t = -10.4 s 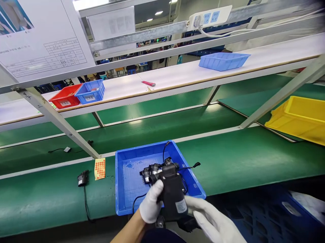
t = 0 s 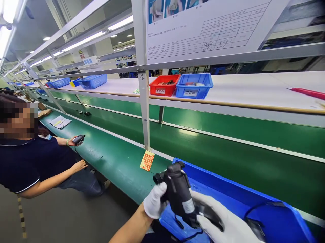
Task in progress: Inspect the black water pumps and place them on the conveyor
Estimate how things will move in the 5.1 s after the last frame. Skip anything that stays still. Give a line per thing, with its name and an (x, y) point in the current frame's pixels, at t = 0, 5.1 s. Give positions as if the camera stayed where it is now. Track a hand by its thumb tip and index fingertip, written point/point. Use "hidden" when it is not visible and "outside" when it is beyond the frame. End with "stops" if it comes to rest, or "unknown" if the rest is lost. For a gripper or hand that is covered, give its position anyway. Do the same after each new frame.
black water pump with cable: (179, 192) (200, 143)
left hand: (166, 183)/(180, 174) (158, 163)/(159, 161)

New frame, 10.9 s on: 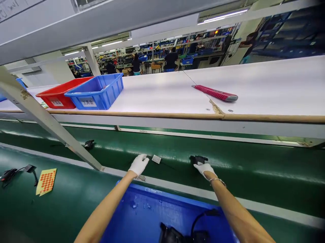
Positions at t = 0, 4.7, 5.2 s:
black water pump with cable: (199, 161) (93, 148) (93, 148)

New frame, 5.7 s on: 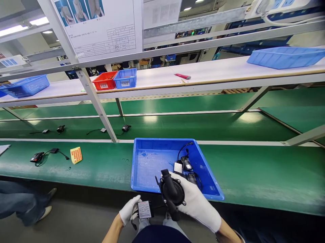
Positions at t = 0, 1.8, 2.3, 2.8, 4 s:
black water pump with cable: (172, 191) (193, 158) (225, 111) (200, 115) (184, 120)
black water pump with cable: hidden (174, 179) (174, 179) hidden (168, 166)
left hand: (140, 194)/(138, 205) (146, 165)/(151, 185) (175, 124)/(171, 127) (165, 124)/(162, 124) (167, 160)/(172, 163)
right hand: (171, 196)/(163, 175) (184, 166)/(196, 168) (216, 120)/(225, 124) (194, 126)/(196, 126) (170, 172)/(163, 156)

